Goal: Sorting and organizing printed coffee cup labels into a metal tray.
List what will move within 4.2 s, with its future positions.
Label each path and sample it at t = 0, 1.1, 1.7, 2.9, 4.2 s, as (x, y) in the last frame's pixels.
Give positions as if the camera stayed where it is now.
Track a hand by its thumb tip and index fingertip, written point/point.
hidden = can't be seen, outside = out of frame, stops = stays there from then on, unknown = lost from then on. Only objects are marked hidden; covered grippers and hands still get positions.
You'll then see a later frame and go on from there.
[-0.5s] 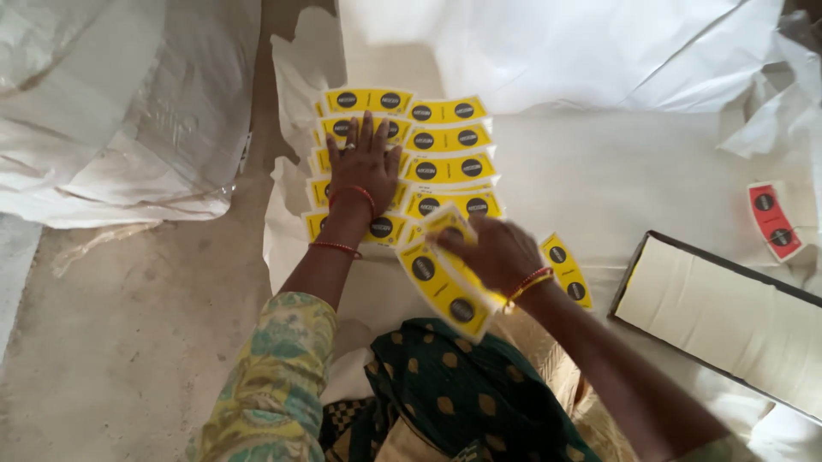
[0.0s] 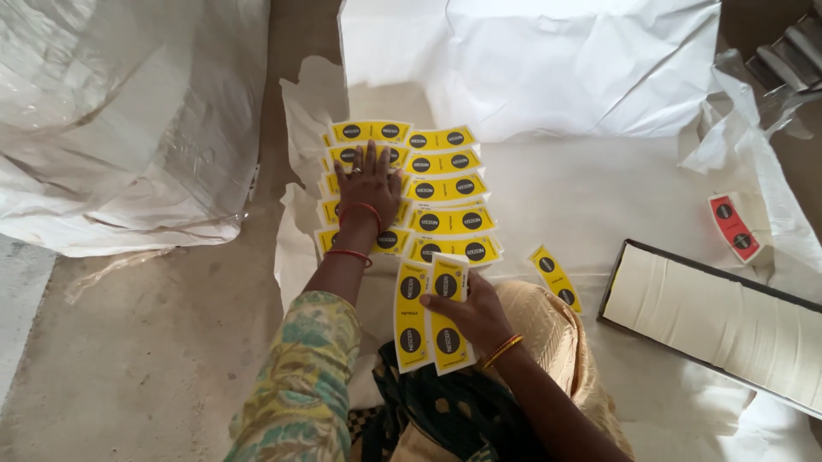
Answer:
stack of yellow cup labels: (412, 316) (548, 374) (556, 383) (376, 193) (549, 356)
stack of yellow cup labels: (450, 313) (592, 377) (658, 382) hidden hidden
stack of yellow cup labels: (451, 221) (451, 221) (451, 221) (460, 227) (671, 313)
left hand: (398, 174)/(384, 146) (565, 335)/(573, 320) (545, 330)/(572, 333) (360, 163)/(382, 158) (543, 324)/(543, 307)
right hand: (424, 302)/(431, 282) (573, 350)/(590, 338) (641, 368)/(656, 346) (483, 232)/(490, 244) (679, 348)/(679, 344)

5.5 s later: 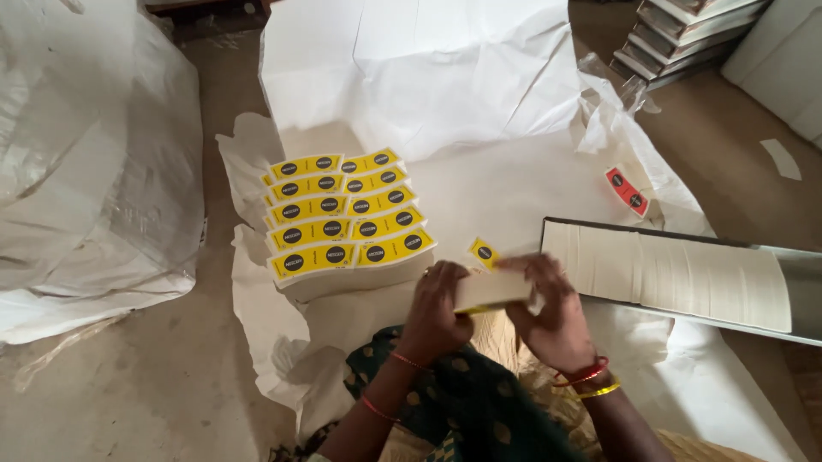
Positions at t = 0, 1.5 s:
stack of yellow cup labels: (493, 290) (567, 261)
left hand: (468, 308)/(467, 279) (504, 304)/(508, 267)
right hand: (505, 305)/(498, 259) (592, 285)/(603, 264)

